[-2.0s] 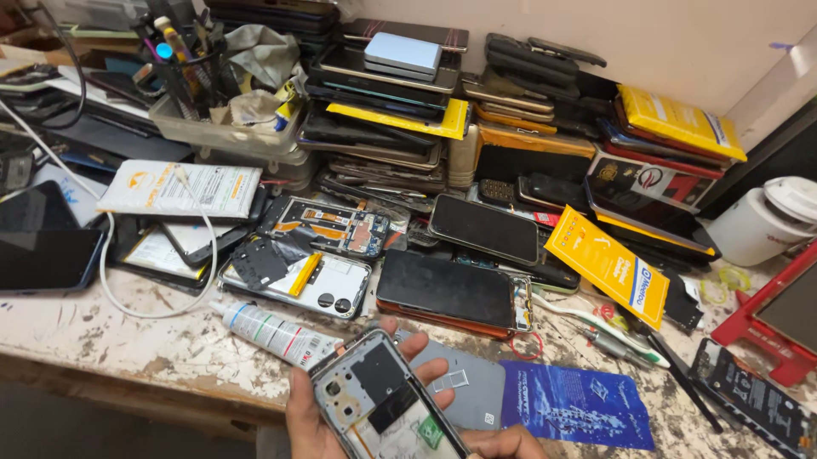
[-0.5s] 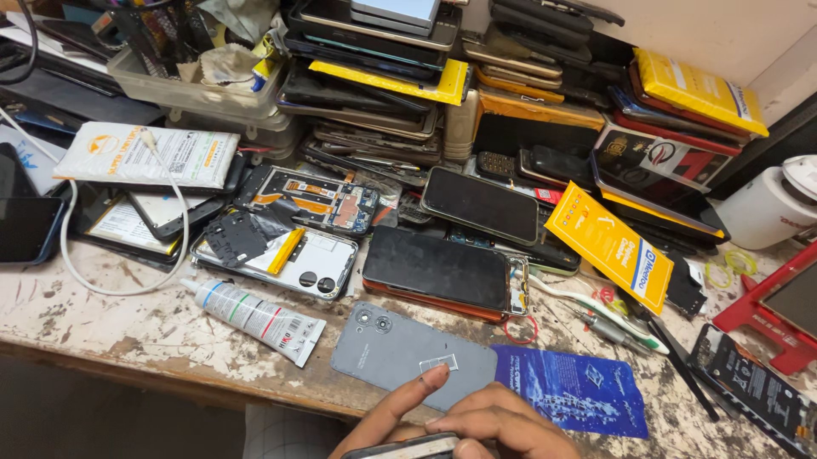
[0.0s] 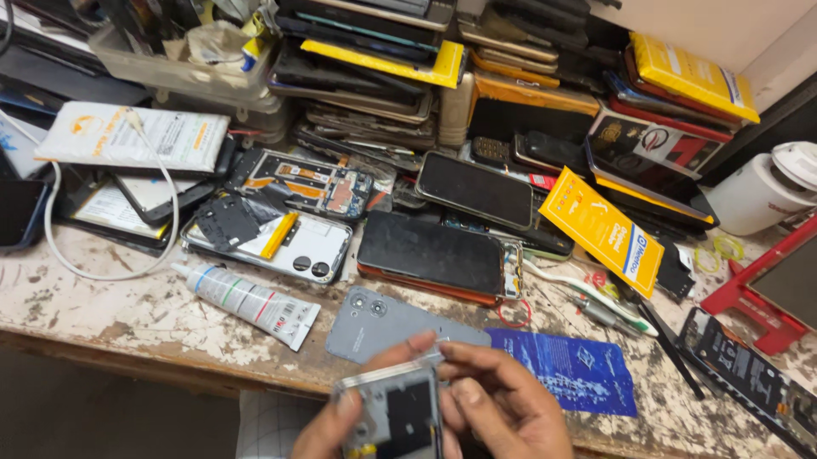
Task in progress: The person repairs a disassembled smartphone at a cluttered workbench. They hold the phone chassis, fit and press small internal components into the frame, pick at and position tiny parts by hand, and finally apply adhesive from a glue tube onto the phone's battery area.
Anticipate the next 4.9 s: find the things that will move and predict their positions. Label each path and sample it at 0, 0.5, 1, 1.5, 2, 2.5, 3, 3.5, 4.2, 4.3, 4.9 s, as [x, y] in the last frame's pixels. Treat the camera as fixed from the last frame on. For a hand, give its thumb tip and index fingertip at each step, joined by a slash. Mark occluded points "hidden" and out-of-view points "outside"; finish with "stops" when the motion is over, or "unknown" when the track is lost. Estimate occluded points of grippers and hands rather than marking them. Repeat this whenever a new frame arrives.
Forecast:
opened smartphone body with white battery: [393, 427] [379, 406] [359, 387] [374, 368] [386, 344] [398, 372] [404, 379] [406, 387] [407, 385] [404, 384] [398, 393]
silver phone midframe: [393, 421] [379, 400] [357, 382] [371, 366] [393, 340] [414, 365] [424, 375] [432, 383] [432, 383] [429, 381] [423, 393]
left hand: [344, 384]/[420, 343] [311, 323]/[386, 286] [280, 310]/[344, 263] [286, 291]/[333, 262] [367, 332]/[355, 281] [401, 385]/[369, 291] [417, 415]/[376, 302] [422, 422]/[382, 306] [420, 424]/[377, 307] [418, 425]/[372, 305] [418, 443]/[377, 306]
right hand: [468, 394]/[460, 371] [446, 458]/outside [440, 419]/[435, 393] [433, 423]/[421, 406] [437, 406]/[432, 385] [443, 398]/[443, 353] [445, 413]/[447, 363] [448, 424]/[442, 354] [446, 430]/[446, 366] [442, 432]/[444, 366] [437, 440]/[438, 376]

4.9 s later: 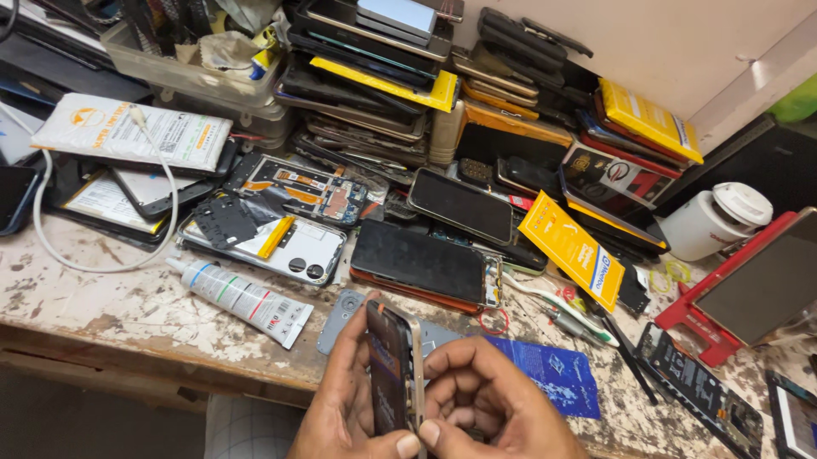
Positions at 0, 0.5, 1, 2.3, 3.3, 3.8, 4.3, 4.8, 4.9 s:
opened smartphone body with white battery: [393, 385] [395, 382] [391, 389] [396, 392] [385, 393] [307, 394] [383, 371] [395, 347] [399, 345]
silver phone midframe: [416, 385] [410, 380] [409, 386] [433, 394] [403, 392] [295, 393] [391, 368] [402, 345] [407, 342]
left hand: [413, 428]/[374, 305] [384, 425]/[394, 325] [380, 432]/[387, 324] [414, 437]/[371, 304] [374, 433]/[380, 329] [300, 382]/[331, 341] [382, 388]/[343, 291] [400, 363]/[360, 269] [405, 365]/[363, 266]
right hand: [428, 429]/[429, 371] [419, 423]/[425, 352] [417, 436]/[425, 343] [437, 424]/[468, 397] [418, 445]/[438, 413] unknown

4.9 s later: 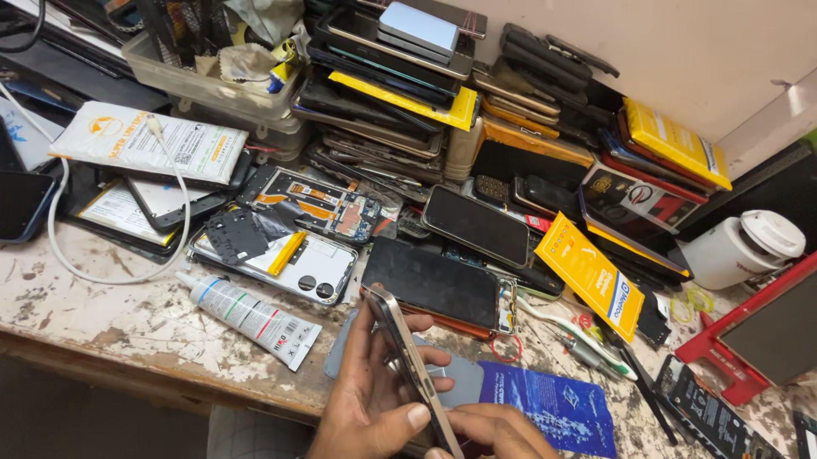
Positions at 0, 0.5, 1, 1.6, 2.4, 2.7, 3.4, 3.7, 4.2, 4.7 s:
opened smartphone body with white battery: [408, 376] [399, 382] [396, 382] [390, 384] [386, 391] [384, 393] [373, 384] [367, 392] [378, 395] [373, 386]
silver phone midframe: [417, 374] [411, 379] [409, 379] [399, 383] [395, 388] [393, 390] [380, 377] [394, 377] [389, 378] [399, 375]
left hand: [415, 404]/[375, 291] [411, 412]/[373, 299] [407, 416]/[370, 304] [393, 417]/[368, 305] [387, 433]/[382, 313] [385, 432]/[378, 308] [381, 423]/[372, 315] [370, 423]/[365, 313] [382, 419]/[351, 311] [392, 419]/[343, 315]
right hand: [435, 457]/[446, 418] [434, 430]/[442, 387] [432, 430]/[432, 388] [434, 433]/[428, 394] [424, 429]/[427, 424] [415, 446]/[419, 409] [412, 458]/[406, 417] [418, 448]/[416, 406] [418, 445]/[416, 411] [416, 443]/[416, 414]

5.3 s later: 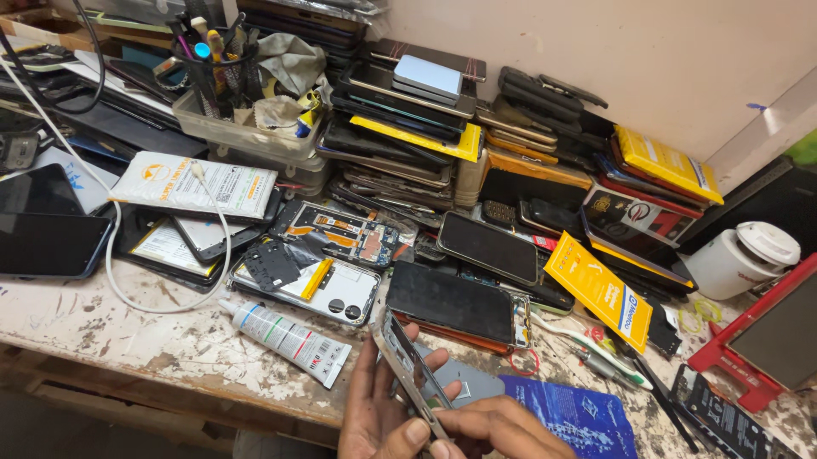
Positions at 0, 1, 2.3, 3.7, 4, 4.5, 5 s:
opened smartphone body with white battery: [406, 389] [426, 404] [510, 428] [517, 420] [504, 428] [447, 417] [489, 409]
silver phone midframe: [419, 385] [554, 381] [562, 402] stops
left hand: [420, 414]/[376, 328] [379, 390]/[396, 330] [380, 375]/[463, 344] [419, 404]/[458, 384] [429, 402]/[468, 377] [371, 386]/[369, 364] [395, 400]/[382, 379]
right hand: [437, 440]/[439, 415] [551, 438]/[567, 427] [560, 436]/[562, 422] [482, 434]/[510, 452] [477, 438]/[507, 446] [627, 406]/[672, 410] [675, 451]/[713, 444]

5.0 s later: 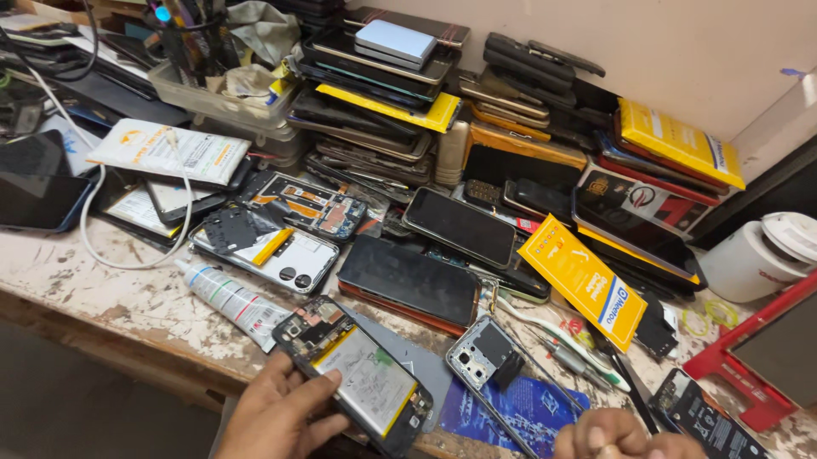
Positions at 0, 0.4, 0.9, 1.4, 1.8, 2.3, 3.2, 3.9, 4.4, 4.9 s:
opened smartphone body with white battery: [355, 375] [374, 368] [365, 357] stops
silver phone midframe: [513, 389] [513, 389] [513, 389] [513, 389] [513, 389] [513, 389] [591, 394] outside outside outside
tiny side button with flex cable: hidden hidden hidden outside [521, 442] outside outside outside outside outside
left hand: [329, 371]/[325, 350] [320, 387]/[315, 365] [288, 394]/[297, 369] outside [495, 451]/[493, 437] outside [551, 410]/[576, 391] outside/[518, 440] outside/[504, 453] outside/[491, 448]
right hand: [622, 457]/[663, 453] outside outside outside outside outside outside outside outside outside

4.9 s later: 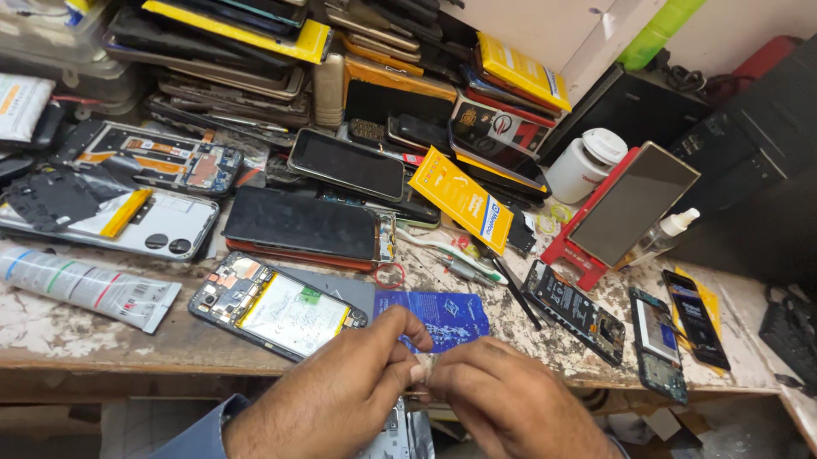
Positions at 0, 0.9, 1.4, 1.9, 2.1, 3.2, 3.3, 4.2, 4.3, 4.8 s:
silver phone midframe: [415, 411] [413, 424] [417, 430] [422, 440] [420, 442] [419, 437] [419, 438] [415, 440] [414, 438] [405, 410]
left hand: [416, 368]/[416, 348] [406, 366]/[407, 351] [410, 365]/[408, 355] [414, 375]/[412, 355] [415, 386]/[408, 356] [402, 373]/[404, 358] [404, 377]/[404, 357] [406, 390]/[398, 357] [407, 385]/[400, 353] [390, 444]/[394, 338]
right hand: [452, 403]/[429, 378] [437, 390]/[432, 377] [436, 390]/[435, 375] [433, 391]/[438, 379] [431, 391]/[436, 379] [423, 388]/[425, 380] [423, 389]/[424, 380] [420, 391]/[422, 375] [422, 391]/[426, 377] [436, 395]/[439, 380]

